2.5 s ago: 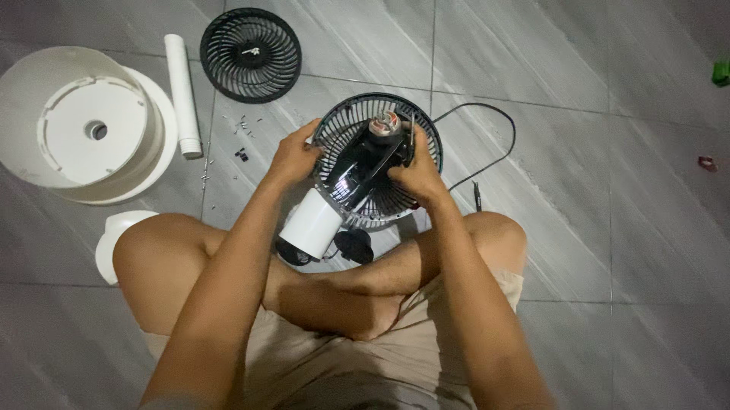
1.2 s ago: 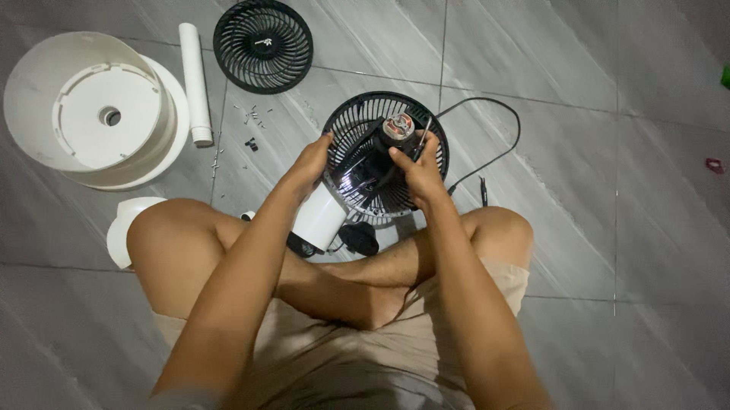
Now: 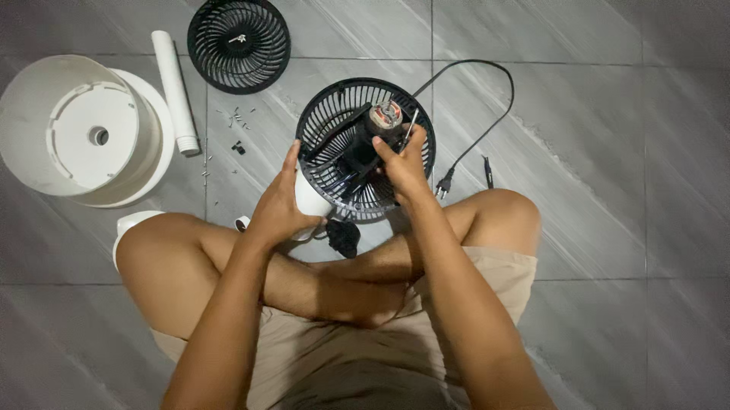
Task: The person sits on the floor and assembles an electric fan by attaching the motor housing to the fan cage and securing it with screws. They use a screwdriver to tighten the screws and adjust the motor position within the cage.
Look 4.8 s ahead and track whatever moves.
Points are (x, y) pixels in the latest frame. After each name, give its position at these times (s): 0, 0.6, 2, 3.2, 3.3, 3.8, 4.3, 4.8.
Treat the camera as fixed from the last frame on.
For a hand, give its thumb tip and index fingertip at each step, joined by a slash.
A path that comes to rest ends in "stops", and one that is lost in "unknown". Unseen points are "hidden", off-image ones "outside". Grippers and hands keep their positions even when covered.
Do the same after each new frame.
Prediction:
black fan cage: (365, 148) (364, 148) (363, 149) (358, 150) (359, 150) (357, 146) (351, 133) (355, 138)
screwdriver: (408, 131) (411, 133) (406, 137) (401, 123) (400, 121) (393, 103) (407, 99) (402, 101)
left hand: (325, 223)/(295, 139) (317, 224)/(280, 143) (320, 225)/(302, 159) (324, 227)/(275, 143) (323, 227)/(276, 145) (322, 229)/(283, 144) (321, 217)/(282, 154) (305, 209)/(317, 184)
right hand: (375, 140)/(399, 128) (377, 138)/(400, 130) (373, 143)/(395, 134) (369, 146)/(401, 116) (370, 148)/(401, 120) (364, 141)/(389, 111) (372, 140)/(401, 114) (368, 141)/(397, 111)

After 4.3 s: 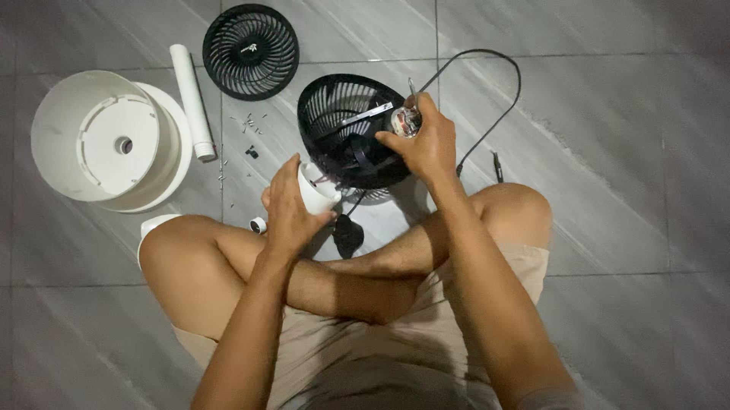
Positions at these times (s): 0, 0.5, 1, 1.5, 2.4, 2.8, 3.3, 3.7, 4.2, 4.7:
black fan cage: (358, 132) (362, 137) (361, 140) (369, 138) (374, 145) (376, 142) (376, 134) (369, 118) (349, 111) (332, 103)
fan motor in black housing: (388, 131) (383, 137) (382, 138) (385, 140) (387, 147) (389, 145) (392, 142) (377, 123) (336, 130) (301, 142)
white fan housing with control panel: (317, 191) (314, 210) (313, 203) (315, 204) (311, 217) (314, 220) (316, 225) (326, 217) (318, 220) (316, 218)
screwdriver: (413, 96) (407, 98) (411, 100) (409, 104) (404, 110) (403, 113) (405, 115) (380, 107) (333, 113) (289, 130)
left hand: (332, 216)/(292, 156) (316, 209)/(328, 184) (304, 171)/(318, 179) (312, 178)/(323, 184) (310, 203)/(331, 189) (323, 183)/(336, 191) (321, 182)/(335, 190) (315, 172)/(337, 161) (306, 169)/(321, 154) (299, 163)/(317, 142)
right hand: (379, 138)/(408, 111) (375, 139)/(403, 108) (377, 140)/(404, 112) (381, 146)/(404, 114) (382, 155)/(400, 118) (387, 156)/(401, 117) (387, 154)/(404, 113) (376, 145)/(383, 98) (346, 151)/(334, 106) (313, 163)/(290, 124)

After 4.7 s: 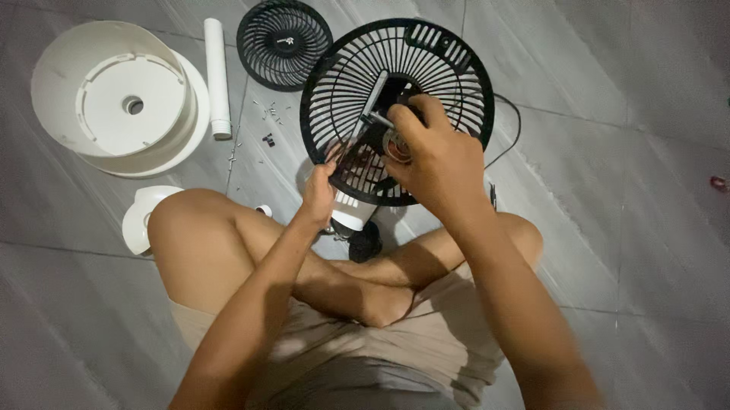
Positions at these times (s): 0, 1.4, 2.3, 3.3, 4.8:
black fan cage: (397, 112) (419, 132) (421, 132) (415, 116) (407, 107)
fan motor in black housing: (391, 132) (402, 150) (405, 153) (404, 127) (415, 127)
white fan housing with control panel: (352, 213) (323, 183) (324, 185) (327, 178) hidden
screwdriver: (383, 120) (400, 147) (406, 146) (411, 120) (453, 194)
left hand: (331, 162)/(350, 148) (362, 191)/(372, 182) (370, 206)/(371, 174) (373, 189)/(379, 173) (369, 185)/(371, 166)
right hand: (389, 155)/(393, 113) (404, 174)/(400, 131) (408, 180)/(403, 136) (401, 155)/(414, 96) (428, 194)/(429, 205)

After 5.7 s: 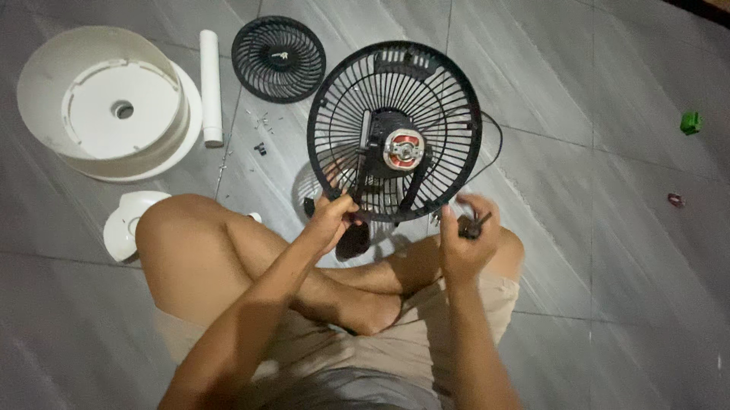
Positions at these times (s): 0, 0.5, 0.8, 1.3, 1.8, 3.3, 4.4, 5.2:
black fan cage: (395, 131) (403, 131) (402, 131) (406, 125) (409, 127) (405, 128) (399, 121) (402, 122)
screwdriver: (474, 225) (416, 155) (415, 164) (425, 168) (422, 168) (424, 164) (423, 157) (427, 160)
left hand: (353, 203)/(352, 184) (364, 202)/(352, 167) (363, 205)/(349, 160) (362, 203)/(338, 146) (364, 204)/(345, 147) (363, 202)/(344, 147) (365, 199)/(334, 141) (367, 201)/(336, 144)
right hand: (446, 206)/(462, 198) (393, 183)/(406, 123) (391, 183)/(408, 128) (396, 182)/(415, 126) (394, 179)/(415, 126) (394, 173)/(410, 118) stops

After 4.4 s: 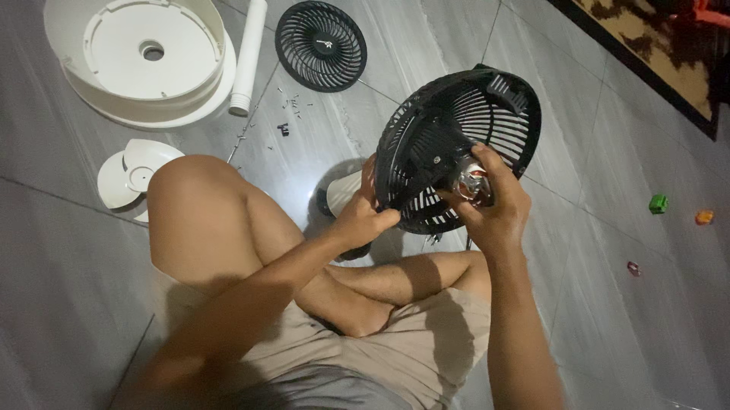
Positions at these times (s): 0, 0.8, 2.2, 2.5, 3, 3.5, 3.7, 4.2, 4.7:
black fan cage: (457, 149) (458, 151) (461, 150) (462, 150) (464, 150) (452, 153) (434, 148) (425, 144) (430, 142)
fan motor in black housing: (453, 166) (455, 169) (457, 168) (458, 168) (459, 170) (460, 168) (471, 163) (479, 164) (454, 175)
white fan housing with control panel: (343, 192) (343, 192) (342, 191) (342, 190) (342, 190) (340, 191) (346, 197) (360, 211) (363, 208)
screwdriver: (476, 189) (479, 194) (481, 194) (482, 194) (490, 197) (488, 196) (498, 193) (522, 181) (504, 190)
left hand: (395, 211)/(382, 148) (395, 214)/(380, 151) (390, 209)/(382, 142) (391, 209)/(383, 142) (389, 210)/(381, 141) (388, 204)/(379, 147) (380, 198)/(374, 154) (368, 182)/(368, 154) (379, 167)/(378, 136)
right hand: (439, 190)/(475, 149) (441, 192)/(478, 150) (442, 192)/(480, 150) (442, 192)/(480, 150) (441, 194)/(485, 154) (448, 193)/(490, 156) (456, 186)/(498, 149) (467, 183)/(505, 152) (451, 201)/(479, 163)

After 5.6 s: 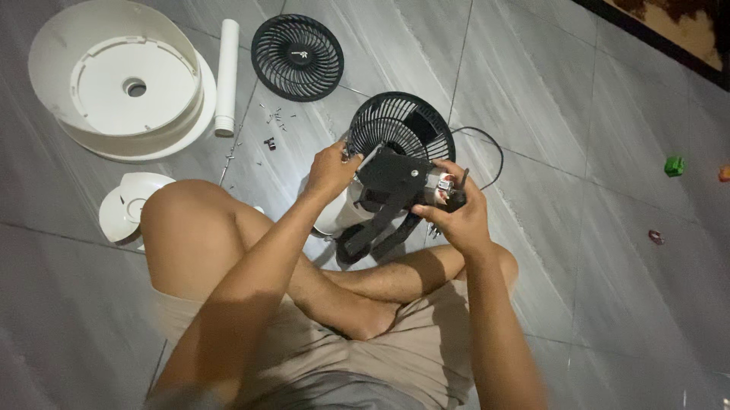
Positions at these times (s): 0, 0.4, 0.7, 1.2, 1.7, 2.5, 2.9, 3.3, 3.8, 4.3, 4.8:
fan motor in black housing: (411, 183) (404, 188) (402, 195) (401, 202) (392, 201) (386, 198) stops
white fan housing with control panel: (341, 212) (329, 199) stops
screwdriver: (460, 190) (447, 203) (441, 209) (448, 210) (439, 203) (443, 223) (445, 221) (440, 215) (426, 203) stops
left hand: (357, 155)/(343, 150) (377, 215)/(362, 212) (389, 223)/(371, 219) (369, 170)/(368, 154) (373, 197)/(393, 172) (382, 207)/(375, 172) (383, 208)/(374, 172) (387, 211)/(374, 172) (387, 213)/(372, 177) stops
right hand: (413, 211)/(435, 164) (404, 215)/(428, 173) (401, 221)/(427, 179) (405, 232)/(423, 184) (402, 229)/(410, 181) (443, 230)/(440, 212) (447, 231)/(440, 214) (447, 229)/(442, 217) (451, 221)/(456, 220) stops

